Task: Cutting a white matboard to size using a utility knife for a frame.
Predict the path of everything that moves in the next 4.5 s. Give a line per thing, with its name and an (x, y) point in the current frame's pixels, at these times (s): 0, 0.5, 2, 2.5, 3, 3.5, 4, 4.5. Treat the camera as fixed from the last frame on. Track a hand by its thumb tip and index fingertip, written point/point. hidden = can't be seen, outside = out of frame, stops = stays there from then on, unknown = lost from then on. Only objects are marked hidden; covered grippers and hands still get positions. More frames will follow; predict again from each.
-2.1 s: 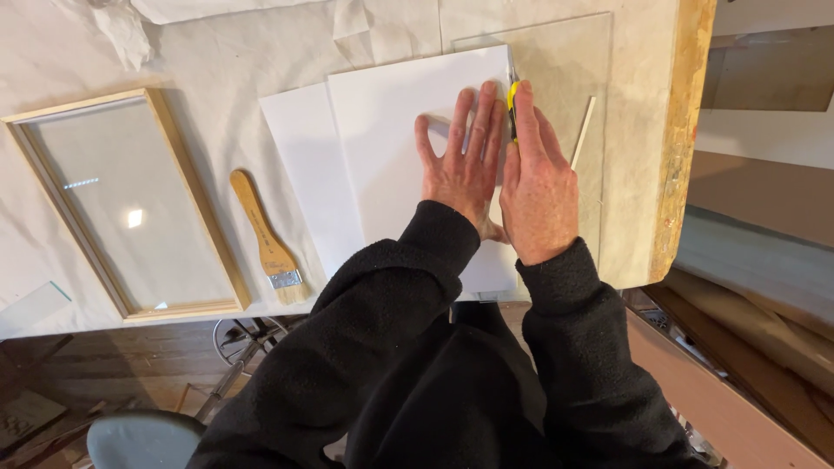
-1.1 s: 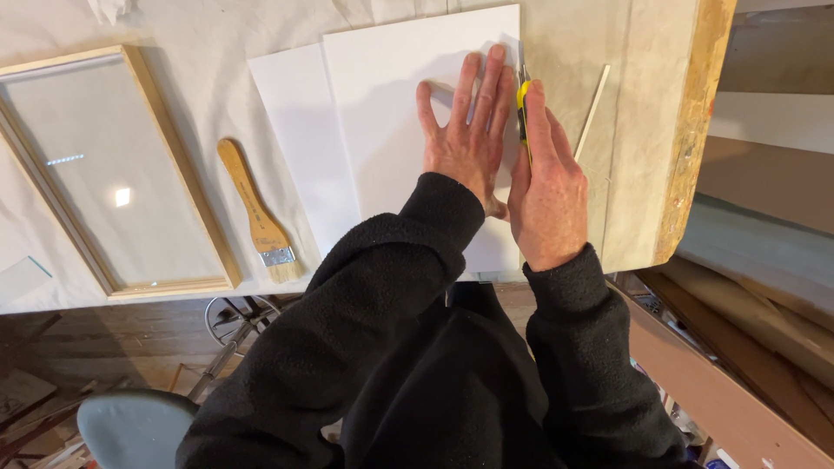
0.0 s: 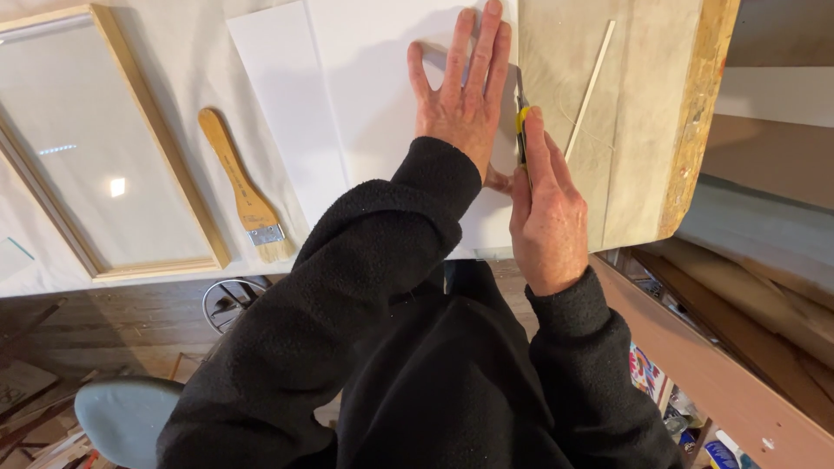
yellow and black utility knife: (521, 133) (517, 160) (522, 242) (525, 266) (526, 282) (526, 289) (575, 274) (525, 4)
left hand: (489, 165)/(496, 23) (497, 176)/(488, 19) (500, 177)/(484, 18) (500, 177)/(484, 24) (502, 178)/(484, 24) (500, 177)/(484, 26) (502, 173)/(489, 11) (503, 183)/(496, 18)
right hand: (522, 171)/(537, 109) (518, 196)/(532, 136) (521, 272)/(535, 224) (524, 296)/(538, 250) (524, 313)/(536, 267) (523, 316)/(537, 274) (557, 294)/(591, 243) (524, 45)/outside

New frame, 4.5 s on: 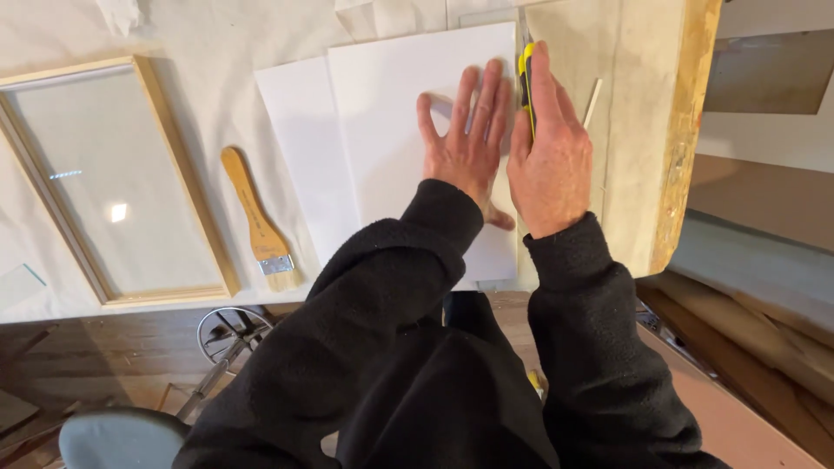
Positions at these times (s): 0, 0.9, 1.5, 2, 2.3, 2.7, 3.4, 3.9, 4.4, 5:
yellow and black utility knife: (525, 78) (519, 92) (520, 114) (521, 149) (521, 182) (524, 229) (530, 312) (530, 329) (565, 228) (522, 77)
right hand: (524, 111)/(544, 44) (518, 122)/(534, 62) (519, 149)/(537, 89) (523, 189)/(537, 126) (523, 218)/(537, 160) (522, 261)/(538, 209) (530, 343)/(540, 297) (528, 360)/(540, 317) (555, 254)/(583, 200) (519, 111)/(539, 49)

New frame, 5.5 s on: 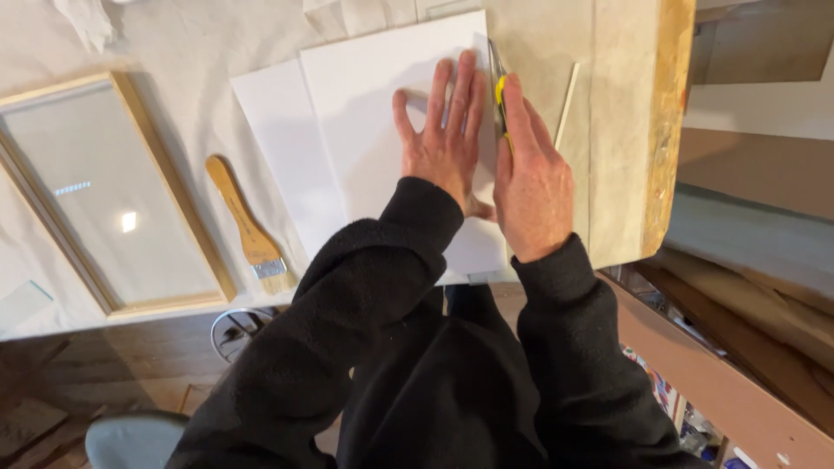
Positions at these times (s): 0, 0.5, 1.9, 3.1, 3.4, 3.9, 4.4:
yellow and black utility knife: (500, 104) (562, 145) (410, 44) (466, 323) (464, 319) (567, 308) (558, 190)
white matboard: (409, 154) (409, 154) (421, 166) (401, 177) (404, 172) (426, 175) (430, 169)
thin matboard sliver: hidden (524, 125) (529, 168) stops
left hand: (488, 220)/(474, 79) (497, 224)/(470, 80) (452, 319)/(435, 289) (394, 126)/(369, 67) (396, 124)/(371, 63) (505, 246)/(477, 111) (503, 246)/(480, 111)
right hand: (509, 140)/(521, 77) (521, 180)/(585, 117) (410, 83)/(422, 50) (439, 343)/(435, 328) (441, 343)/(437, 321) (539, 321)/(544, 299) (550, 226)/(587, 169)

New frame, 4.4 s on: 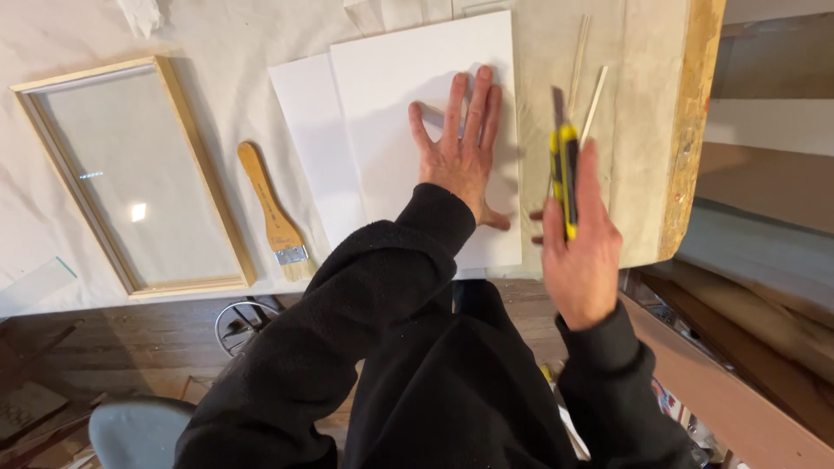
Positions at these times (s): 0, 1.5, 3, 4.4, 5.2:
yellow and black utility knife: (564, 167) (534, 66) (523, 65) (524, 92) (526, 151)
right hand: (554, 204)/(594, 146) (529, 112)/(547, 40) (519, 109)/(531, 35) (521, 137)/(535, 69) (523, 192)/(538, 131)

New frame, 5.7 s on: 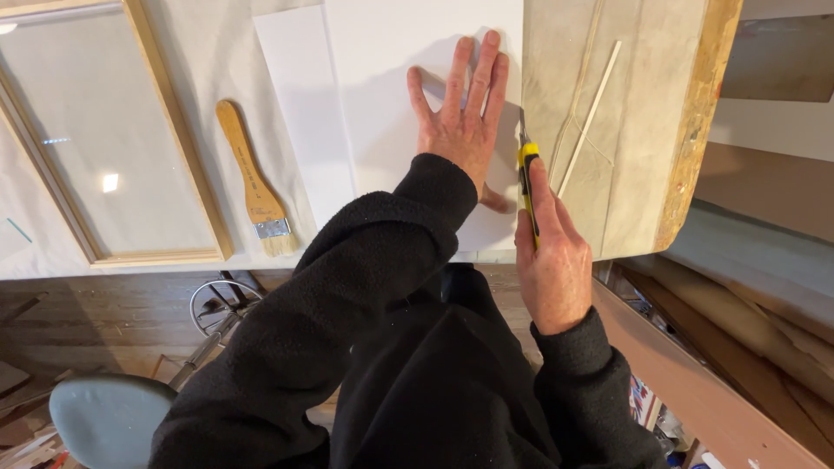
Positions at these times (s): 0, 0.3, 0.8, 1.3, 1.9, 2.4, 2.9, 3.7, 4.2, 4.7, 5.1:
yellow and black utility knife: (526, 176) (528, 208) (525, 255) (526, 286) (526, 297) (527, 307) (561, 76) (537, 47) (534, 56) (536, 74) (536, 123)
right hand: (523, 214)/(540, 158) (522, 244)/(539, 191) (521, 287)/(539, 238) (522, 321)/(537, 275) (522, 339)/(536, 294) (525, 348)/(538, 304) (555, 127)/(583, 61) (531, 94)/(551, 24) (530, 102)/(551, 33) (533, 122)/(556, 52) (532, 168)/(554, 99)

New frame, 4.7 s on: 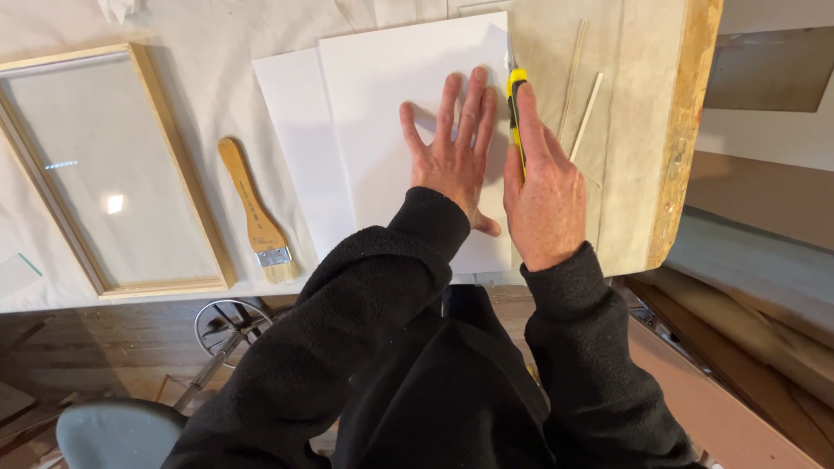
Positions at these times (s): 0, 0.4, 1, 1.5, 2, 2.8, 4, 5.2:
yellow and black utility knife: (515, 104) (516, 153) (519, 227) (524, 293) (525, 325) (558, 138) (527, 109) (506, 146)
left hand: (488, 235)/(484, 90) (488, 234)/(484, 91) (494, 232)/(481, 88) (491, 231)/(477, 87) (490, 232)/(473, 88) (496, 237)/(486, 96) (501, 234)/(492, 92) (489, 168)/(442, 111)
right hand: (516, 149)/(532, 84) (516, 195)/(532, 130) (517, 265)/(533, 213) (520, 332)/(535, 284) (523, 365)/(534, 321) (550, 183)/(574, 124) (527, 154)/(545, 85) (503, 178)/(508, 155)

